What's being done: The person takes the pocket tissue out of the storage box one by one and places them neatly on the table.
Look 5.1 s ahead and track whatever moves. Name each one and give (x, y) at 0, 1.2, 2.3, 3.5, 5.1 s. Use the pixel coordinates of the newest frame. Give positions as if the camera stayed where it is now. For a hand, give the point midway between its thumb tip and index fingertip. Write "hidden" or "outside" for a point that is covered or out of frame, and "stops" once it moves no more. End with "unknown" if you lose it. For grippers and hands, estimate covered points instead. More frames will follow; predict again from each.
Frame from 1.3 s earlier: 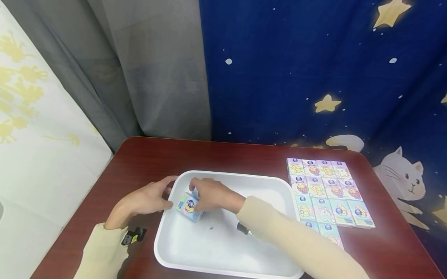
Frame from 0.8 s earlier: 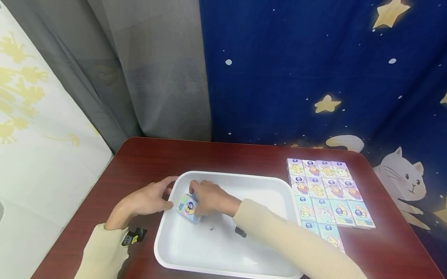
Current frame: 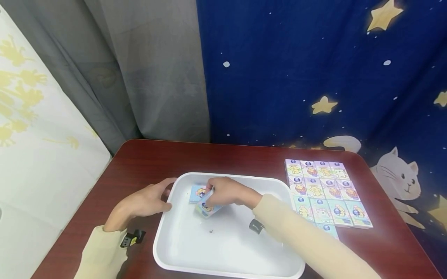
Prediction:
light blue cartoon pocket tissue pack: (207, 206) (248, 199) (283, 196) (312, 206) (355, 244)
right hand: (203, 201) (241, 192) (273, 187) (313, 201) (361, 240)

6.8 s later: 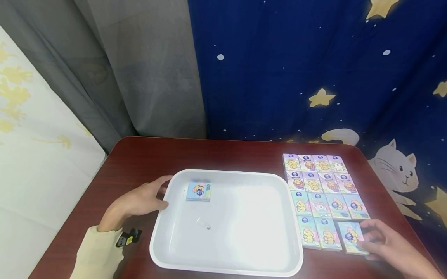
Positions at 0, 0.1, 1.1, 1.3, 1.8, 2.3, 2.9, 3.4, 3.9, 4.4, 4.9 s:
right hand: (357, 237) (357, 237) (356, 240) (356, 240) (354, 239) (352, 240) (352, 237) (351, 235) (337, 218) (310, 201) (283, 192)

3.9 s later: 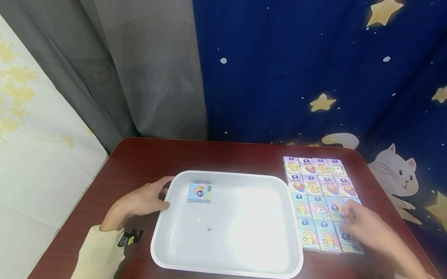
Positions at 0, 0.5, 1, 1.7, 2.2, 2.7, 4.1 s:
right hand: (337, 220) (310, 203) (284, 194) (254, 189) (234, 187) (210, 187) (197, 198)

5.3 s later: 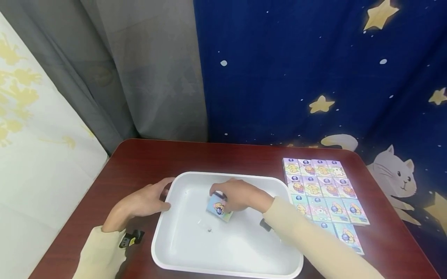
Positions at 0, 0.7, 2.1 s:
light blue cartoon pocket tissue pack: (220, 208) (243, 204) hidden
right hand: (213, 204) (237, 201) unknown

